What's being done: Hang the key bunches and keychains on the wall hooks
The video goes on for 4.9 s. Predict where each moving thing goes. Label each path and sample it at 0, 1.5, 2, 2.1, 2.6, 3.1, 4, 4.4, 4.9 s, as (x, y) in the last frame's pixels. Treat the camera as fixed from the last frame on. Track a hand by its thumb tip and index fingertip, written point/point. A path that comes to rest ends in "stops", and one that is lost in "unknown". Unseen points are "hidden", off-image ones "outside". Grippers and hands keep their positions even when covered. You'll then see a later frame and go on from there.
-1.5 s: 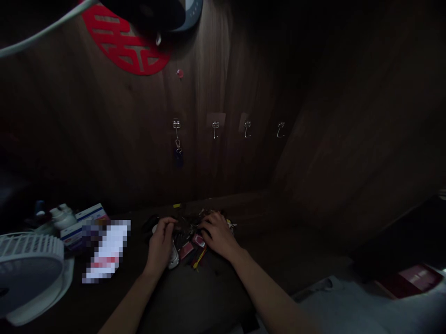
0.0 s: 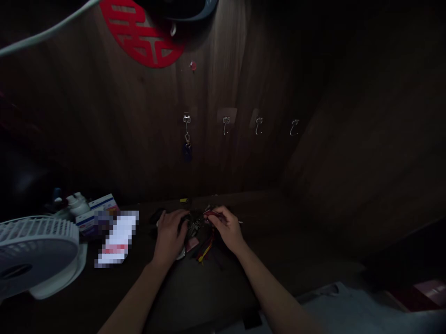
keychain with red tag: (208, 220) (197, 228) (197, 230) (198, 231) (201, 230) (205, 229) (192, 164) (191, 147) (188, 156)
left hand: (186, 222)/(191, 214) (188, 217)/(193, 226) (198, 221)/(200, 235) (198, 222)/(202, 236) (193, 217)/(206, 228) (191, 219)/(207, 226) (183, 216)/(186, 214) stops
right hand: (210, 216)/(210, 217) (205, 220)/(202, 223) (203, 226)/(197, 222) (203, 225)/(199, 223) (213, 210)/(215, 214) (218, 204)/(219, 208) (196, 141)/(196, 143) (188, 133)/(189, 135) (193, 155)/(191, 150)

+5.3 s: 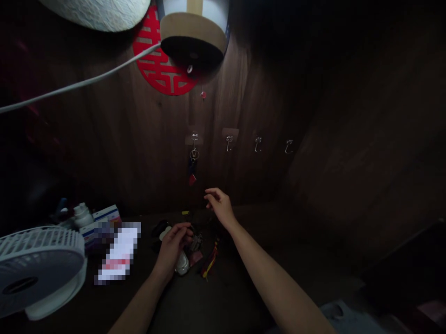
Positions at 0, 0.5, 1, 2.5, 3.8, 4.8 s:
key bunch with clasp and maroon tag: (196, 253) (196, 253) (196, 253) (194, 237) (202, 252) (209, 245)
left hand: (188, 228)/(189, 226) (186, 227)/(188, 226) (191, 234)/(194, 233) (193, 229)/(194, 229) (208, 247)/(206, 248) (206, 243)/(210, 234)
right hand: (208, 195)/(206, 192) (212, 228)/(206, 227) (209, 243)/(204, 238) (204, 241)/(197, 227) (210, 231)/(210, 235) (218, 221)/(217, 227)

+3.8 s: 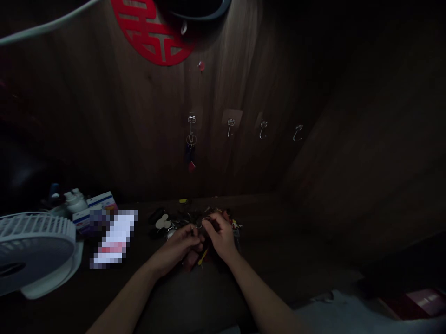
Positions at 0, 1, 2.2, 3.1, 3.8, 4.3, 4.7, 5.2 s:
key bunch with clasp and maroon tag: (197, 241) (204, 235) (196, 202) (192, 158) (192, 157) (190, 153) stops
left hand: (203, 238)/(200, 238) (200, 233)/(205, 224) (187, 220)/(188, 216) (186, 218)/(187, 216) (183, 218)/(185, 215) (180, 216)/(182, 214) (181, 218)/(183, 215) (178, 216)/(177, 212)
right hand: (205, 221)/(205, 225) (214, 211)/(214, 216) (201, 188)/(200, 187) (187, 136)/(190, 133) (190, 161)/(194, 154) (207, 180)/(206, 176) (222, 198)/(220, 195) (224, 212)/(221, 210)

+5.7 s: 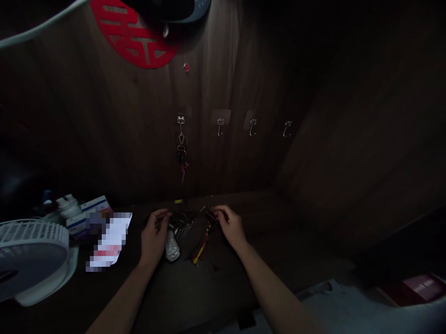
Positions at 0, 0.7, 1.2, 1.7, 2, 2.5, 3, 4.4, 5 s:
key with yellow tag: (179, 201) (180, 203) (191, 207) (201, 212) (202, 219) (204, 225) (208, 222) (221, 140) (218, 144)
left hand: (168, 216)/(167, 211) (181, 206)/(183, 199) (192, 208)/(194, 206) (201, 208)/(203, 207) (202, 215)/(204, 215) (200, 213)/(205, 215) (207, 218)/(209, 216) (203, 213)/(201, 215) (202, 213)/(202, 215)
right hand: (219, 213)/(214, 210) (212, 219)/(206, 220) (213, 219)/(207, 220) (214, 214)/(208, 208) (209, 215)/(204, 215) (211, 216)/(209, 214) (214, 212)/(213, 213) (226, 129)/(225, 133) (225, 140)/(225, 140)

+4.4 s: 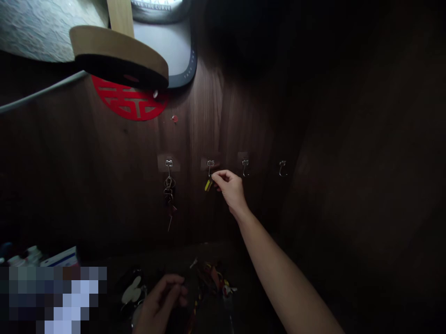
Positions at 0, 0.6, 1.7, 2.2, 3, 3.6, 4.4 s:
left hand: (183, 284)/(183, 284) (183, 283)/(183, 284) (166, 283)/(173, 266) (173, 296)/(182, 273) (176, 279)/(179, 276) (180, 282)/(179, 270) (178, 278)/(181, 280)
right hand: (213, 174)/(213, 176) (214, 183)/(214, 183) (195, 275)/(186, 271) (188, 281)/(179, 271) (186, 266)/(184, 267) (180, 285)/(178, 279) (187, 273)/(185, 273)

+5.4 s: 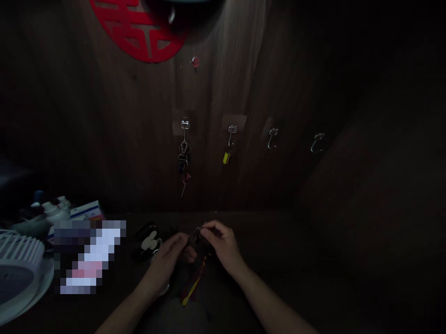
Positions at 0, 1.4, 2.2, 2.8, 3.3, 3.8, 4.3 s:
small dark key bunch: (201, 241) (234, 154) (229, 155) stops
keychain with red and yellow cord: (194, 285) (194, 285) (194, 285) (194, 285) (194, 285) (195, 286) (219, 290)
left hand: (190, 236)/(193, 247) (195, 242)/(199, 249) (195, 244)/(199, 250) (181, 231)/(184, 234) (166, 231)/(172, 227) (167, 243)/(176, 230) (169, 264)/(193, 239)
right hand: (202, 229)/(201, 232) (235, 145)/(234, 147) (231, 171)/(229, 170) (214, 220)/(211, 221) (196, 253)/(189, 250) (199, 254)/(198, 254) (203, 247)/(198, 240)

